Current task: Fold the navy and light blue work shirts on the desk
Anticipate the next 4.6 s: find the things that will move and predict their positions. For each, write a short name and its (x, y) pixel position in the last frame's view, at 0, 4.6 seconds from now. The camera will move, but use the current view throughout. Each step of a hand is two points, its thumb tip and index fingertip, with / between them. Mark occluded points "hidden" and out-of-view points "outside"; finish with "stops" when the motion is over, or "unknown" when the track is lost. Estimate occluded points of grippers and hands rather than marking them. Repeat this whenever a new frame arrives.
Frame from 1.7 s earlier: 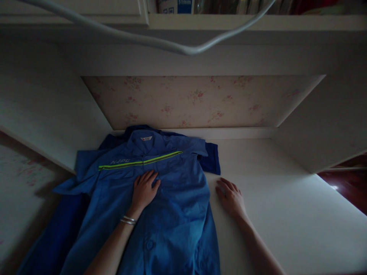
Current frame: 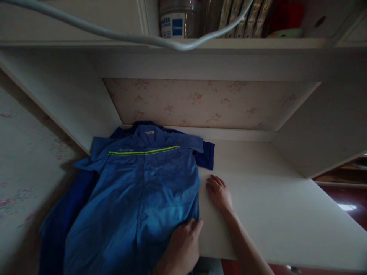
light blue short-sleeved work shirt: (140, 199) (187, 199)
left hand: (194, 236)/(206, 226) (127, 157)/(127, 157)
right hand: (210, 184)/(207, 181) (246, 156)/(246, 156)

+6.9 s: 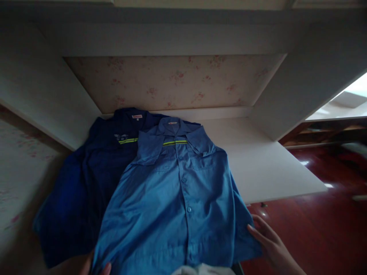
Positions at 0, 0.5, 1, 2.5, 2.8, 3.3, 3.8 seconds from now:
light blue short-sleeved work shirt: (179, 195) (187, 191) (198, 186) (222, 149) (223, 146) (225, 142) (226, 136)

